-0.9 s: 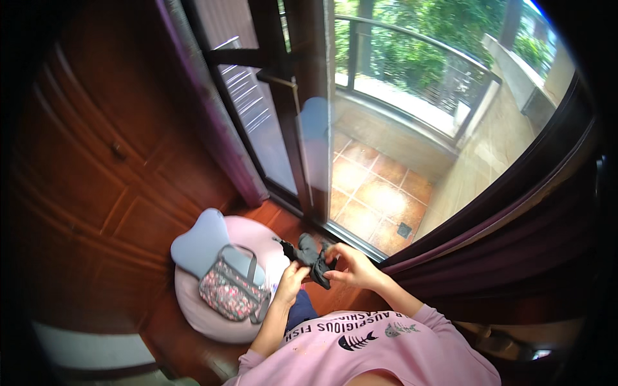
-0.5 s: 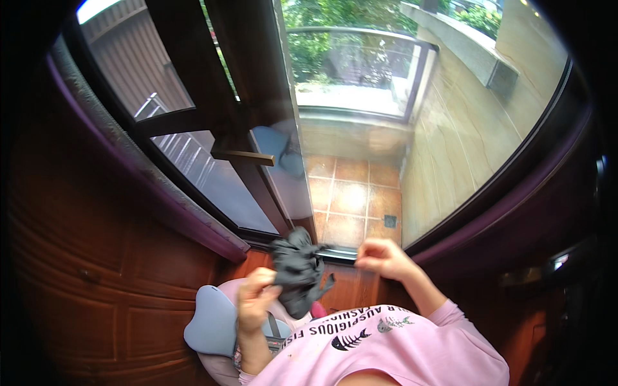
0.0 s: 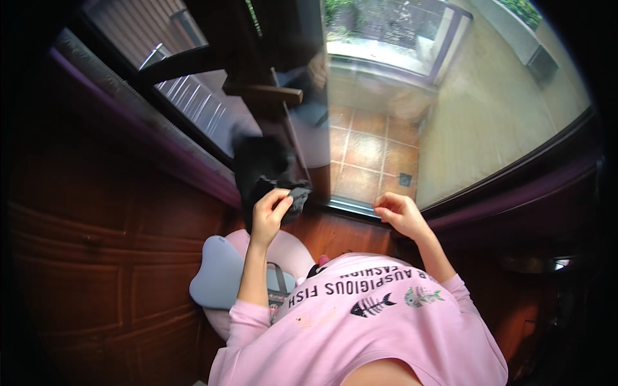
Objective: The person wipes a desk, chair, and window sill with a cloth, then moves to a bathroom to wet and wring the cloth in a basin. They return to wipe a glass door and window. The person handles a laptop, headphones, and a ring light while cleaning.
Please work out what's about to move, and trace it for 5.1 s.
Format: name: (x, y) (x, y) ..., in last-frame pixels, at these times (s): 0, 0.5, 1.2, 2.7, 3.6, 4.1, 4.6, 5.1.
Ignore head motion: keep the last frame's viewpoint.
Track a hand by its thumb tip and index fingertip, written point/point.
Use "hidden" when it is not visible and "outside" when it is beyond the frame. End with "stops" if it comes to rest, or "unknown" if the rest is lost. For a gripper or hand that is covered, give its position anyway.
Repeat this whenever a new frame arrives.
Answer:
dark gray cloth: (267, 179) (336, 216) (438, 220) hidden outside hidden hidden hidden
left hand: (287, 200)/(288, 201) (319, 193)/(317, 175) (393, 178)/(387, 172) (292, 95)/(271, 107) (283, 94)/(277, 105) (276, 95)/(270, 108) (274, 98)/(269, 112) (285, 92)/(269, 113)
right hand: (377, 213)/(377, 211) (359, 212)/(354, 205) (503, 229)/(489, 216) unknown

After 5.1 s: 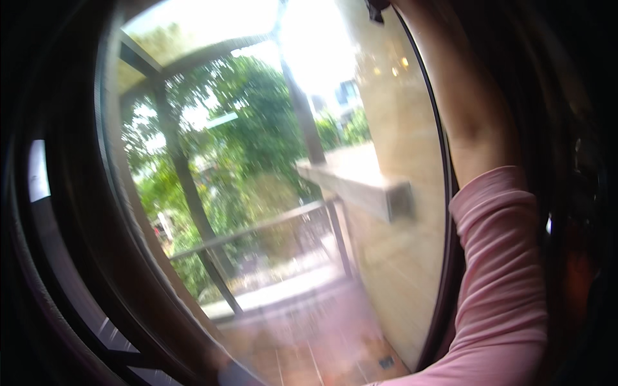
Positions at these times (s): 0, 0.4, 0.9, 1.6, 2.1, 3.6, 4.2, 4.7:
dark gray cloth: (377, 9) (407, 354) (308, 335) (409, 383) outside (383, 311) outside (411, 374)
right hand: (343, 24)/(332, 5) (408, 363)/(389, 366) (350, 356)/(332, 355) outside outside (410, 308)/(395, 311) (419, 371)/(394, 377) (435, 362)/(412, 367)

